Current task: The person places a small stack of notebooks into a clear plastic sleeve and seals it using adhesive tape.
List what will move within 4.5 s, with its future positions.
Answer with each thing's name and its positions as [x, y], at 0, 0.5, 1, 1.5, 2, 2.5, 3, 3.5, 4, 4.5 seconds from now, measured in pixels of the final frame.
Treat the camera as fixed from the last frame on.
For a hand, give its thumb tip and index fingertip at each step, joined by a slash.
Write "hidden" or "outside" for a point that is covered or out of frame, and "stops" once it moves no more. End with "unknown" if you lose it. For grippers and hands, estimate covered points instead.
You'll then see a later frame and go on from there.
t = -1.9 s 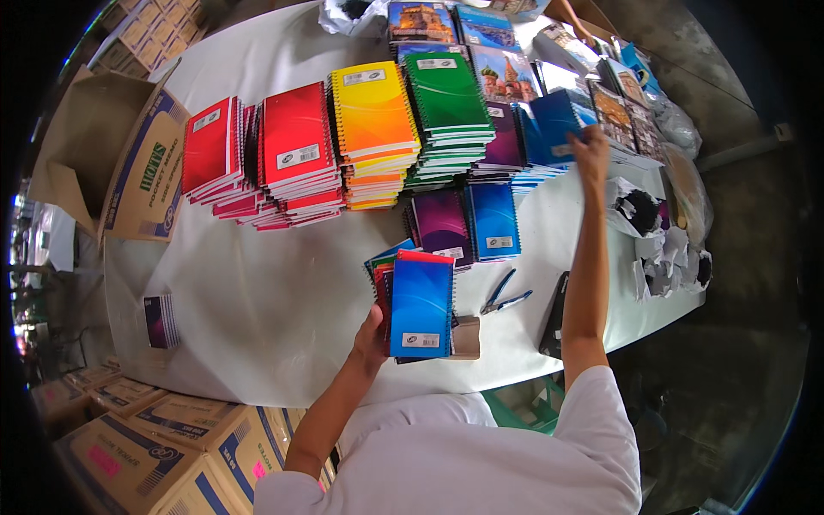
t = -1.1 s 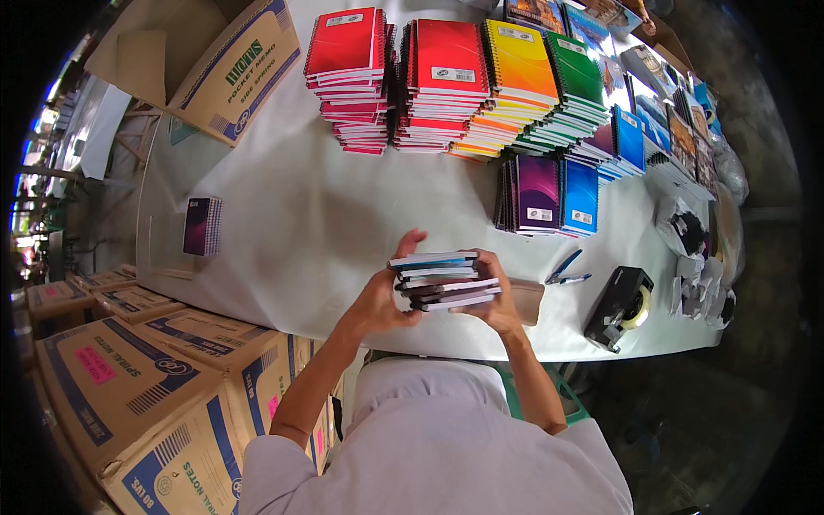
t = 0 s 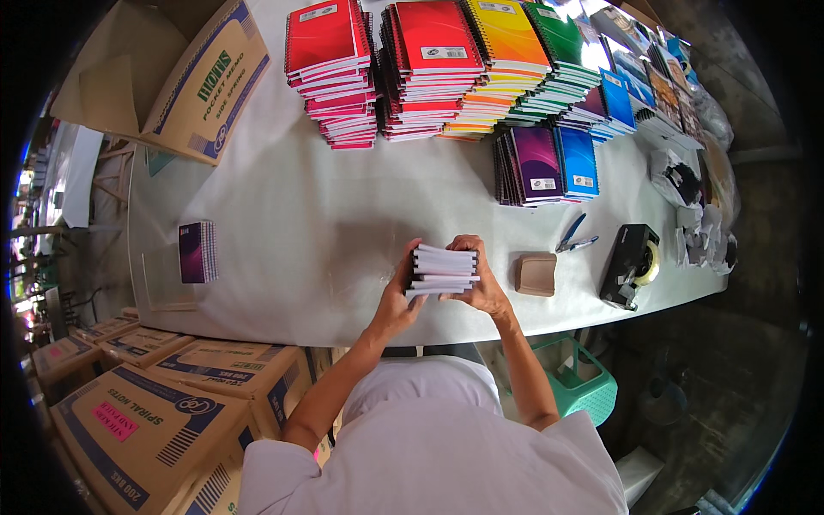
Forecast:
small stack of spiral notebooks: [444, 270] [454, 266] [453, 265] [450, 250] stops
blue spiral notebook: hidden hidden hidden [460, 254] [489, 252] [497, 250] [482, 253] [494, 252] [485, 255] [461, 216]
purple spiral notebook: hidden hidden hidden hidden [439, 257] [401, 251] [382, 253] [380, 255] [374, 259] [371, 256]
red spiral notebook: hidden hidden hidden hidden hidden [449, 254] [449, 254] [449, 254] [457, 269] [454, 265]
left hand: [426, 295]/[413, 243] [433, 290]/[421, 237] [433, 286]/[422, 243] [432, 260]/[415, 232] [428, 265]/[407, 238] [384, 255]/[365, 230] [371, 259]/[352, 231] [371, 261]/[349, 234] [363, 265]/[339, 237] [362, 263]/[335, 229]
right hand: [436, 307]/[453, 243] [448, 299]/[468, 245] [446, 294]/[463, 240] [460, 256]/[478, 250] [492, 249]/[502, 245] [500, 247]/[510, 244] [482, 249]/[493, 247] [496, 250]/[506, 244] [490, 260]/[494, 235] [479, 214]/[465, 195]

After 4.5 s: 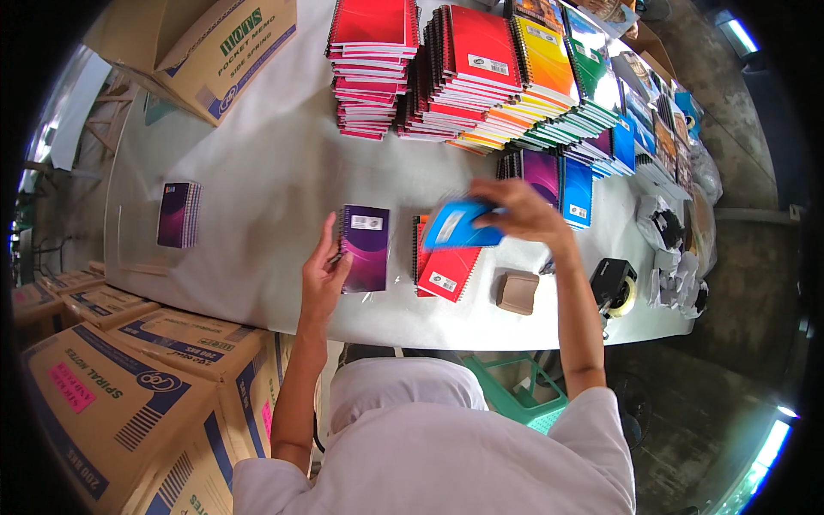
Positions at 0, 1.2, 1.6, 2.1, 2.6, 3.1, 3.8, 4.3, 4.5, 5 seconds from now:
small stack of spiral notebooks: [436, 257] [447, 259] [446, 258] [442, 279] [453, 251] [448, 259] [447, 265] [443, 260] [469, 256] [469, 256]
blue spiral notebook: [462, 224] [448, 255] [444, 258] hidden hidden hidden [440, 267] [478, 261] [509, 265] [504, 261]
blue spiral notebook: hidden hidden hidden hidden hidden hidden hidden [433, 258] [435, 258] [460, 295]
purple spiral notebook: [364, 248] hidden hidden hidden hidden hidden hidden hidden [494, 254] [494, 254]
left hand: [354, 254]/[332, 214] [437, 260]/[412, 216] [433, 267]/[413, 217] [430, 300]/[412, 222] [430, 274]/[424, 209] [428, 280]/[419, 230] [421, 278]/[416, 245] [415, 262]/[405, 228] [412, 257]/[422, 217] [456, 278]/[470, 285]
right hand: [481, 225]/[470, 204] [477, 250]/[468, 258] [454, 253]/[458, 252] [443, 305]/[459, 253] [433, 282]/[464, 235] [432, 293]/[455, 241] [444, 271]/[464, 244] [485, 260]/[492, 261] [518, 267]/[520, 266] [535, 263]/[525, 249]

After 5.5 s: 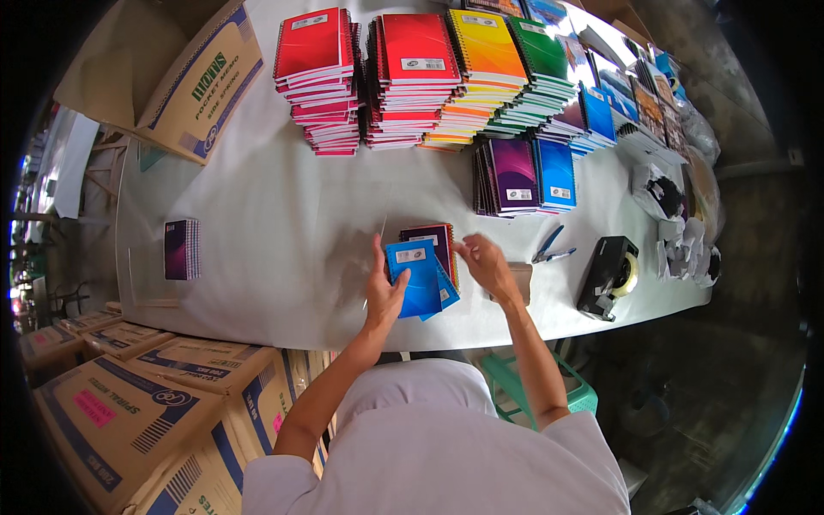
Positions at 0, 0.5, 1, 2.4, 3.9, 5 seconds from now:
small stack of spiral notebooks: [431, 251] [420, 262] [426, 267] [385, 254] [403, 249] [383, 257]
blue spiral notebook: [413, 277] [413, 277] hidden [397, 253] hidden hidden
clear plastic sleeve: hidden hidden hidden [360, 270] [399, 250] [389, 258]
left hand: [412, 268]/[373, 233] [409, 275]/[385, 233] [418, 283]/[394, 223] [373, 276]/[360, 237] [401, 231]/[403, 200] [334, 315]/[315, 287]
right hand: [451, 248]/[458, 244] [421, 273]/[436, 248] [427, 294]/[441, 243] [394, 253]/[407, 242] [413, 294]/[396, 275] [392, 282]/[390, 274]

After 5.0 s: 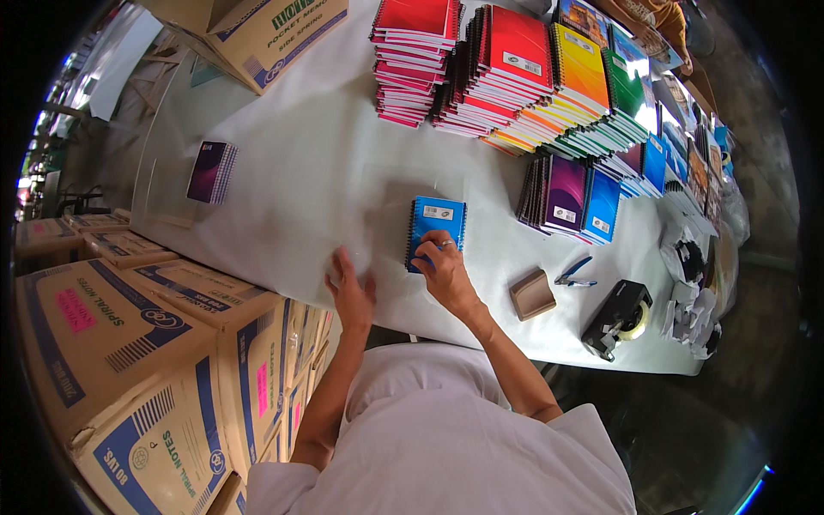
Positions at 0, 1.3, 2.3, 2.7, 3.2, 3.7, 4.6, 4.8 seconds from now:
clear plastic sleeve: [425, 238] [438, 228] [438, 237] [437, 238] [437, 245] [435, 244] stops
left hand: [350, 279]/[341, 245] [414, 222]/[453, 216] [421, 219]/[443, 222] [433, 223]/[454, 222] [440, 229]/[460, 227] [431, 220]/[474, 199] [426, 217]/[487, 187] [427, 221]/[485, 187]
right hand: [420, 263]/[422, 254] [419, 258]/[421, 262] [457, 268]/[441, 250] [452, 274]/[426, 251] [458, 281]/[431, 255] [432, 307]/[407, 284] [597, 371]/[599, 367] [566, 319]/[566, 325]

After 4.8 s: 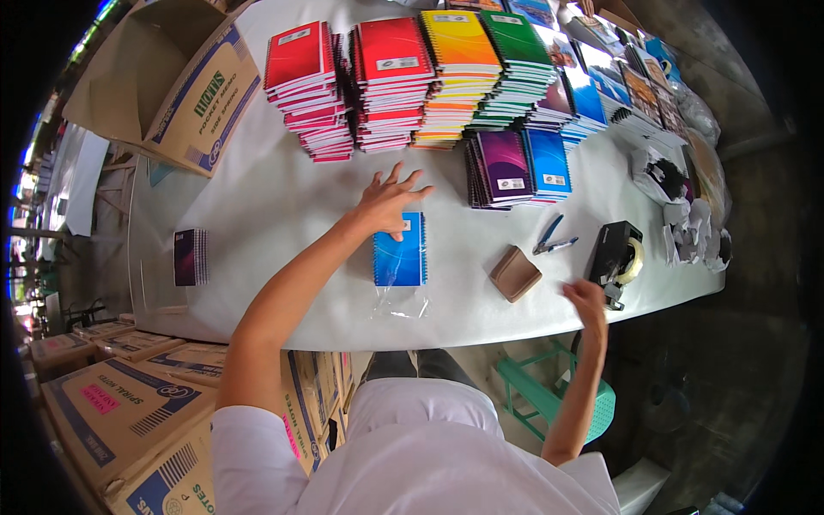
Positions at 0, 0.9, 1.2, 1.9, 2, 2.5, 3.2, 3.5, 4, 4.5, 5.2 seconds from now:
left hand: [392, 240]/[433, 189] [384, 230]/[366, 207] [400, 272]/[376, 226] [370, 259]/[340, 209] [368, 256]/[362, 210] [368, 259]/[355, 209] [383, 287]/[392, 260] [392, 282]/[401, 255] [389, 283]/[403, 259] [395, 270]/[403, 242] [389, 278]/[411, 247]
right hand: [559, 285]/[562, 292] [410, 246]/[435, 225] [408, 276]/[438, 221] [449, 274]/[440, 268] [447, 262]/[444, 265] [453, 265]/[446, 264] [423, 291]/[424, 261] [412, 288]/[412, 257] [444, 278]/[444, 249] [416, 268]/[420, 253] [420, 264]/[407, 252]

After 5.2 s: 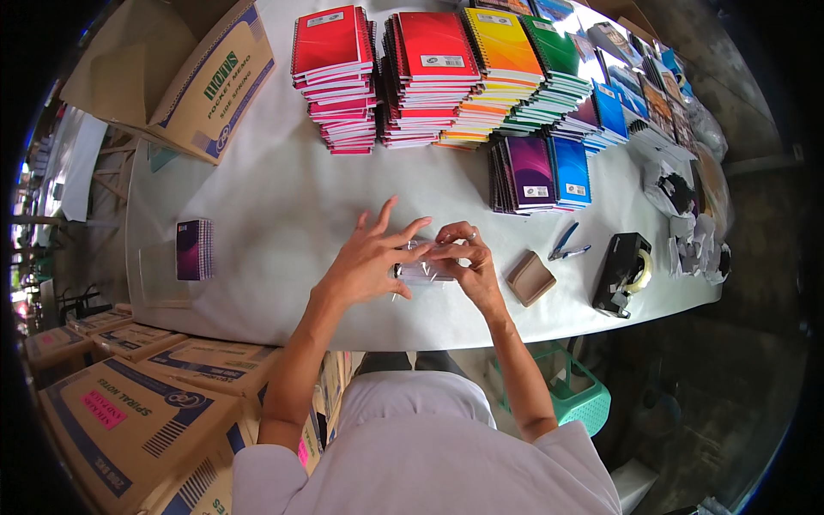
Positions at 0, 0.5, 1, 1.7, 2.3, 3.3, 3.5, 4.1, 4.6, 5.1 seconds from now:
small stack of spiral notebooks: [425, 263] [419, 261] [422, 262] [423, 262] [429, 261] [424, 248] [429, 233] [425, 242] [434, 240] [437, 241]
clear plastic sleeve: [425, 265] [424, 267] [426, 268] [427, 269] [428, 265] [421, 249] [426, 238] [425, 244] [435, 244] [437, 242]
left hand: [407, 281]/[430, 250] [394, 278]/[418, 251] [391, 274]/[416, 247] [399, 277]/[424, 249] [407, 280]/[428, 252] [350, 279]/[318, 228] [418, 282]/[392, 205] [368, 245]/[362, 191] [411, 272]/[410, 237] [415, 236]/[413, 192]
right hand: [439, 267]/[427, 255] [633, 303]/[633, 303] [614, 321]/[620, 316] [614, 315]/[609, 321] [422, 280]/[424, 295] [421, 257]/[400, 218] [435, 247]/[448, 200] [418, 246]/[414, 230] [476, 271]/[477, 243] [438, 274]/[444, 245]

